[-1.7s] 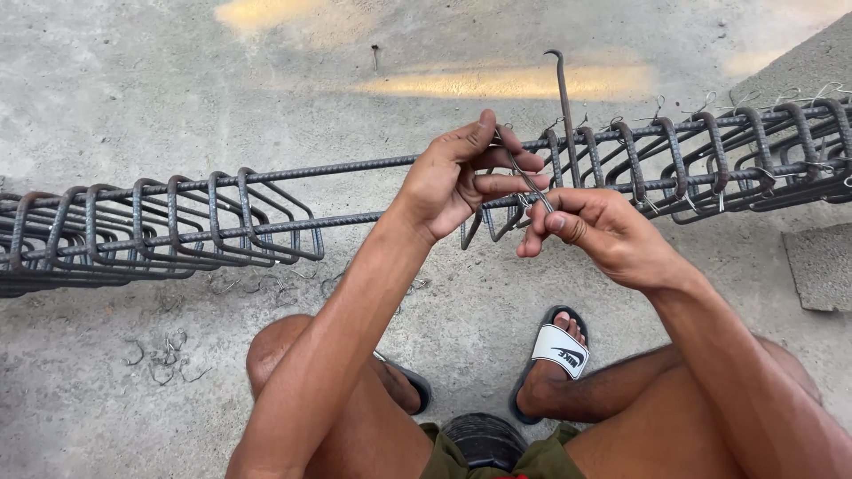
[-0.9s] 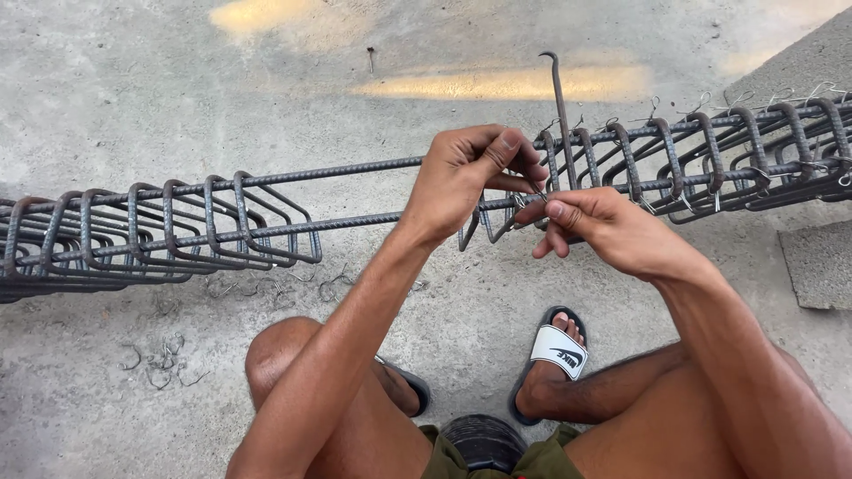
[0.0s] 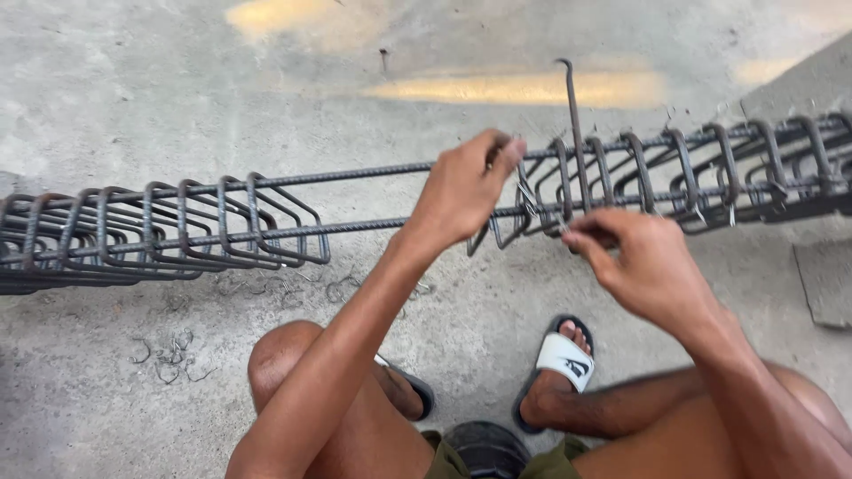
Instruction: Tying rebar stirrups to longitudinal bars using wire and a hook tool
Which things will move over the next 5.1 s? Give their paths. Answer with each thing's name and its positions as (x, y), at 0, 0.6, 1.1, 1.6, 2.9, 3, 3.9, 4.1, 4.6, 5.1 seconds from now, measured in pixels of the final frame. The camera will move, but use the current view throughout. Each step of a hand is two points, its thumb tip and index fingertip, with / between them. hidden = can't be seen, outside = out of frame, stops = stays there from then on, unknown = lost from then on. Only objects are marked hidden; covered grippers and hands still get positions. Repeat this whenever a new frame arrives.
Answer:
steel rebar tying hook with T-handle: (579, 153) (579, 153) (579, 153) (579, 153) (579, 153) (579, 153) (579, 153) (598, 144) (596, 142) (679, 289)
thin folded tie wire: (535, 221) (515, 243) (504, 228) (509, 221) hidden hidden hidden hidden hidden hidden
left hand: (517, 149)/(512, 157) (462, 202)/(451, 207) (476, 201)/(472, 209) (477, 194)/(472, 205) (497, 225)/(495, 221) (497, 225)/(496, 219) (500, 194)/(491, 212) (501, 193)/(490, 195) (490, 183)/(479, 168) (489, 181)/(492, 175)
right hand: (575, 244)/(571, 237) (531, 275)/(527, 270) (518, 249)/(515, 245) (521, 246)/(517, 252) (518, 203)/(516, 231) (519, 207)/(518, 240) (602, 193)/(620, 196) (595, 208)/(612, 172) (610, 189)/(615, 172) (740, 312)/(711, 290)

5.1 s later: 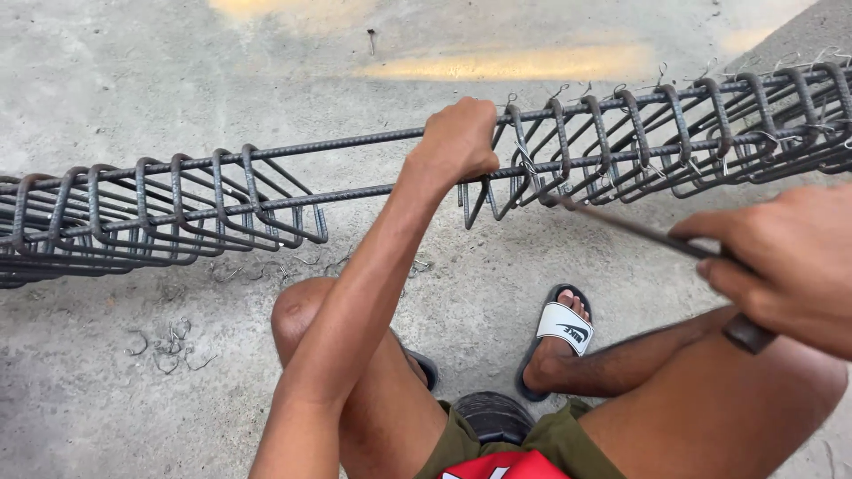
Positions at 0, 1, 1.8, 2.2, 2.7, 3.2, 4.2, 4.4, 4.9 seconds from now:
steel rebar tying hook with T-handle: (662, 239) (564, 244) (579, 252) (576, 258) (570, 260) (566, 261) (536, 282) (527, 279) (529, 278)
left hand: (476, 162)/(478, 156) (492, 165)/(497, 155) (495, 168)/(497, 162) (493, 164)/(487, 160) (497, 169)/(488, 165) (483, 167)/(472, 164) (467, 172)/(462, 170) (463, 164)/(460, 162) (471, 173)/(455, 173)
right hand: (724, 266)/(696, 248) (613, 300)/(650, 300) (643, 300)/(624, 263) (628, 314)/(613, 267) (627, 316)/(604, 282) (634, 315)/(603, 289) (576, 352)/(556, 328) (557, 352)/(544, 325) (571, 345)/(551, 324)

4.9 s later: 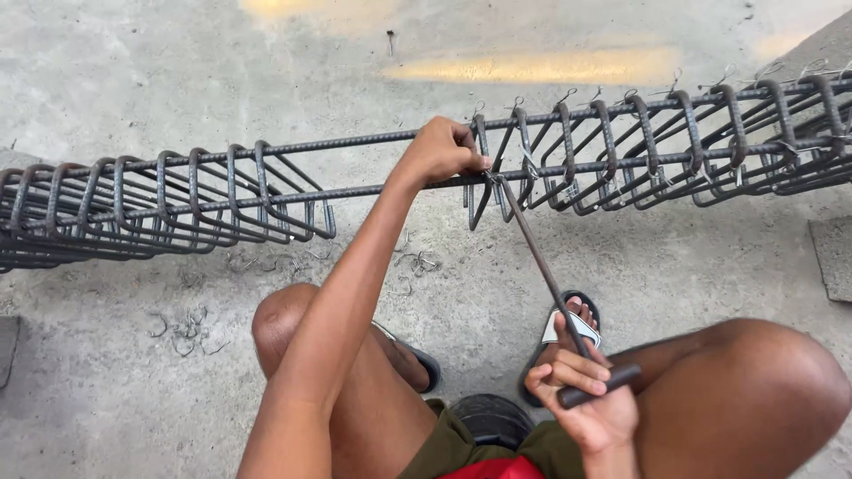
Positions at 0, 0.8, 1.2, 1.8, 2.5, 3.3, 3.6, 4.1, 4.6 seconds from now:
steel rebar tying hook with T-handle: (543, 269) (589, 277) (584, 286) (620, 260) (598, 258) (595, 236) (584, 241) (582, 243) (596, 253)
left hand: (490, 165)/(473, 164) (504, 182)/(483, 176) (501, 174)/(488, 175) (512, 170)/(495, 170) (509, 157)/(496, 157) (504, 151)/(498, 153) (501, 149)/(493, 146) (498, 154)/(492, 152) (502, 165)/(496, 162)
right hand: (585, 340)/(565, 317) (663, 326)/(626, 307) (650, 331)/(616, 313) (666, 355)/(632, 303) (670, 300)/(616, 288) (668, 299)/(623, 277) (648, 312)/(633, 265) (645, 316)/(633, 267) (682, 317)/(650, 293)

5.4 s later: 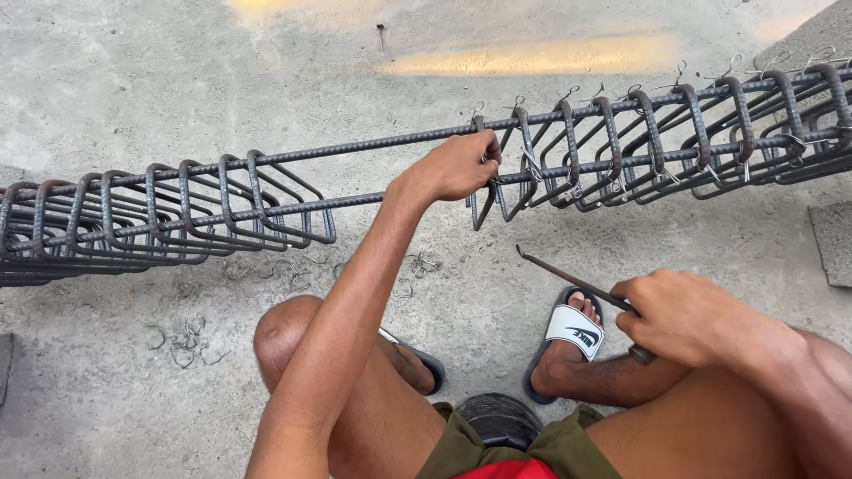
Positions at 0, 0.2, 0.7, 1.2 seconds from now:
left hand: (490, 164)/(491, 165) (496, 162)/(494, 165) (505, 193)/(482, 169) (504, 194)/(483, 175)

